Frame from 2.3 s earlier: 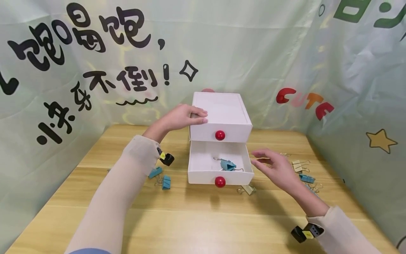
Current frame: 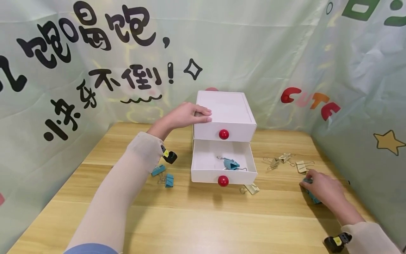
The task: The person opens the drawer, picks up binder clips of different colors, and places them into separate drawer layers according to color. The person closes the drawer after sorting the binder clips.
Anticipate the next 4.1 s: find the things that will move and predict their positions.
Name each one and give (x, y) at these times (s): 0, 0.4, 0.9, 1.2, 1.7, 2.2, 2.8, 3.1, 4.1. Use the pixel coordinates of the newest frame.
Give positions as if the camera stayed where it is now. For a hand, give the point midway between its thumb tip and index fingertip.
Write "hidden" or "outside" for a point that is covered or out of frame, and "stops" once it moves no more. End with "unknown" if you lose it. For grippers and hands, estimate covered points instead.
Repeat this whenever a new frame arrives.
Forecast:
blue binder clip: (308, 181) (299, 174) (280, 163) (267, 157) (249, 155) (243, 157) (236, 162) stops
right hand: (307, 183) (298, 174) (281, 164) (268, 160) (252, 157) (245, 156) (262, 159) (271, 164) (302, 189)

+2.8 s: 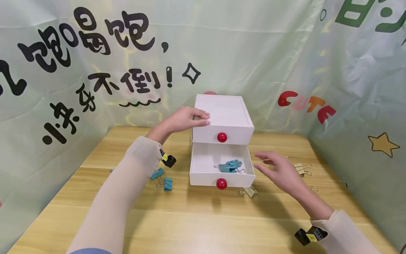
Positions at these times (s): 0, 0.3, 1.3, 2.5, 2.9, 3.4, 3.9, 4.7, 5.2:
blue binder clip: (306, 198) (306, 198) (306, 198) (304, 203) (298, 200) (280, 180) (259, 166) (238, 156) (230, 160)
right hand: (259, 161) (268, 166) (299, 191) (304, 205) (299, 200) (283, 180) (262, 167) (241, 157) (228, 156)

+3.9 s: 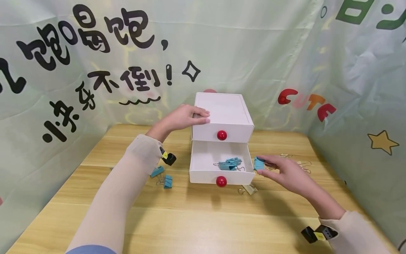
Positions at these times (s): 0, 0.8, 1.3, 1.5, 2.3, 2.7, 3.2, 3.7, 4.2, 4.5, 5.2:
blue binder clip: (259, 164) (238, 154) (230, 158) stops
left hand: (213, 119) (213, 118) (212, 118) (213, 118) (213, 118) (213, 119) (213, 118) (204, 120) (187, 131) (181, 145) (174, 174)
right hand: (262, 165) (240, 155) (228, 154) (228, 151) (243, 126) (240, 122) stops

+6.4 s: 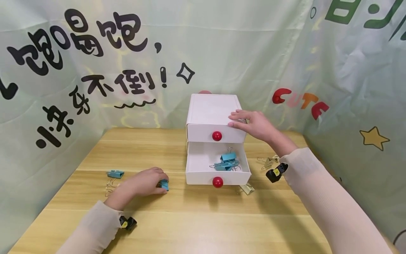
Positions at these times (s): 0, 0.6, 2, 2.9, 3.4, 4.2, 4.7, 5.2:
blue binder clip: (164, 185) (167, 177) (200, 162) (202, 170) stops
left hand: (170, 187) (173, 178) (208, 166) (195, 163) (181, 166) (165, 177) (166, 181) (166, 177)

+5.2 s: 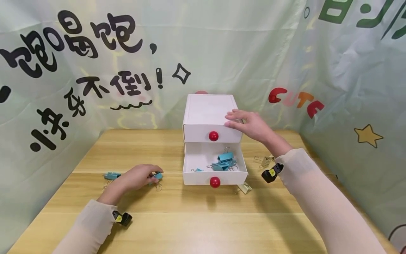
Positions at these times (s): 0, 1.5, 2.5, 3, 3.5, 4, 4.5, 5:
blue binder clip: (157, 176) (184, 153) (204, 163) stops
left hand: (163, 178) (190, 155) (206, 159) (196, 158) (179, 159) (160, 163) (138, 163) (124, 166)

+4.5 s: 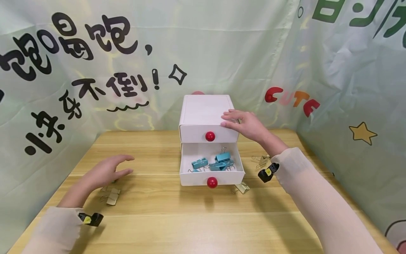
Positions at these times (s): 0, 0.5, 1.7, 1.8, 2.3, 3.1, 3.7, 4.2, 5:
blue binder clip: (109, 178) (109, 178) (117, 171) (120, 168) (138, 162) (168, 155) (190, 156) (195, 160) (195, 160)
left hand: (135, 165) (121, 168) (123, 171) (126, 169) (143, 163) (174, 157) (196, 158) (205, 159) (209, 172)

